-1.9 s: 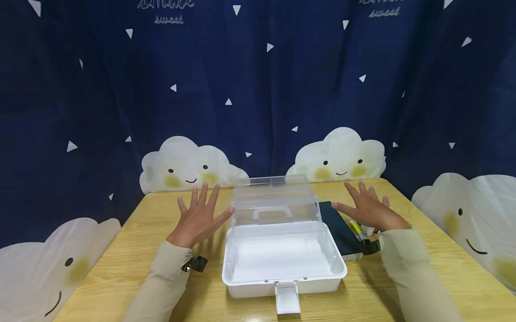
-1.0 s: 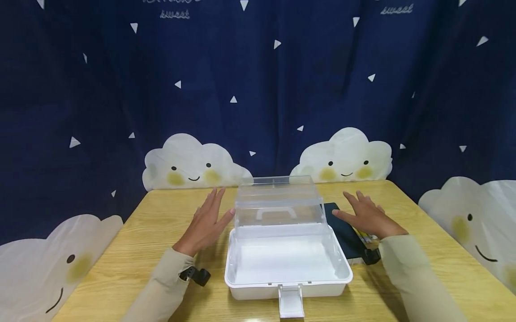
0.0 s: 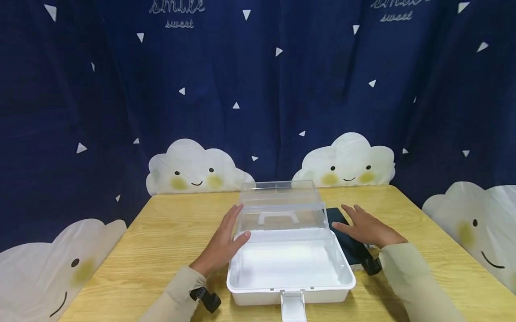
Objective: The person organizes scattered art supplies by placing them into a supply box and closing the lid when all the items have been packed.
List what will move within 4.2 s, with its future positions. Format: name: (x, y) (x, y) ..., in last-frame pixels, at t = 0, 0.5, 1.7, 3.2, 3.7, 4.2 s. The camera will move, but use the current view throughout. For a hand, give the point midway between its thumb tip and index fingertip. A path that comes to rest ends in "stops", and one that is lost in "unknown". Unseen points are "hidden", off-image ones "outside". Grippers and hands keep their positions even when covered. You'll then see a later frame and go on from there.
left hand: (248, 218) (252, 231) (249, 243) stops

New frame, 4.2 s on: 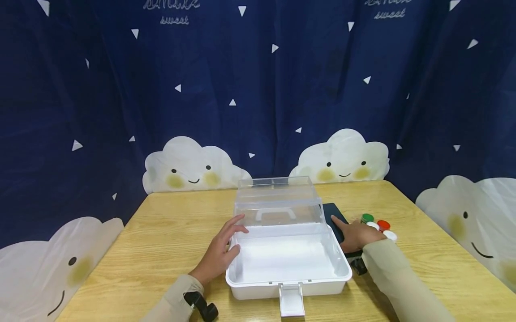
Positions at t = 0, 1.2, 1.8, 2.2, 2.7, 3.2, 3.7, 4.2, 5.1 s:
clear palette case with dark teal lid: (335, 227) (339, 214) (339, 204) (337, 201) (339, 195) (342, 191) (341, 185) (340, 180) (328, 180)
right hand: (333, 233) (348, 219) (346, 205) (346, 203) (349, 198) (352, 194) (352, 190) (351, 187) (342, 186)

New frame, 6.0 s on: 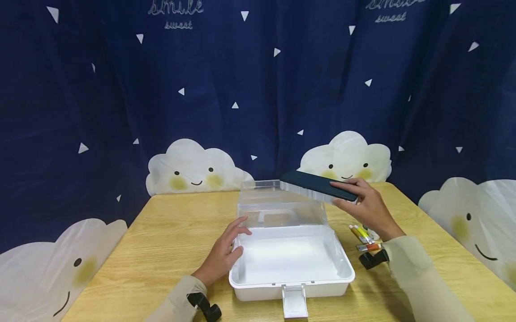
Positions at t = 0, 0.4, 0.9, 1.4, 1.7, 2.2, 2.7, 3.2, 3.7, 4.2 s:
clear palette case with dark teal lid: (318, 187) (315, 191) (310, 195) (307, 201) (304, 206) (300, 217) (298, 229) (298, 236) (298, 244) (298, 249)
right hand: (335, 193) (332, 195) (329, 200) (327, 204) (324, 209) (321, 216) (320, 224) (321, 230) (318, 237) (317, 243)

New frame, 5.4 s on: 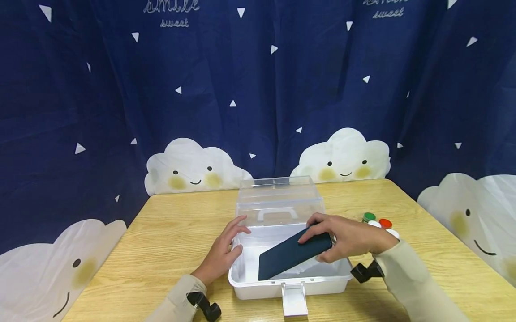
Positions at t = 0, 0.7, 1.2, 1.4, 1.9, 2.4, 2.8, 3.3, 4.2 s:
right hand: (310, 251) (320, 243) (324, 243) (325, 243) (321, 248) (320, 251) (319, 251) (319, 251) (328, 234)

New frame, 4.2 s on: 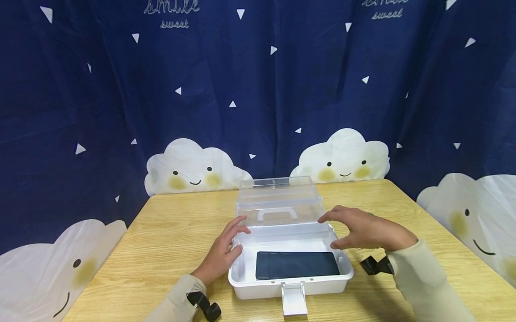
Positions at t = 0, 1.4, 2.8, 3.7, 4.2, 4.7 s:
right hand: (327, 234) (348, 214) (353, 216) (356, 219) (356, 224) (357, 227)

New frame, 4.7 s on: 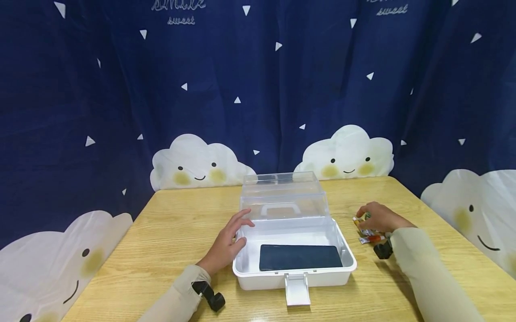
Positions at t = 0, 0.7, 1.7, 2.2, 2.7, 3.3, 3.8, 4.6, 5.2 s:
ochre yellow paint tube with white cap: (360, 225) (358, 226) (357, 226) (356, 226) (355, 225) (353, 220) (350, 214) (345, 207) (340, 204)
right hand: (360, 223) (361, 226) (360, 228) (360, 228) (360, 227) (356, 221) (353, 216) (347, 210) (343, 206)

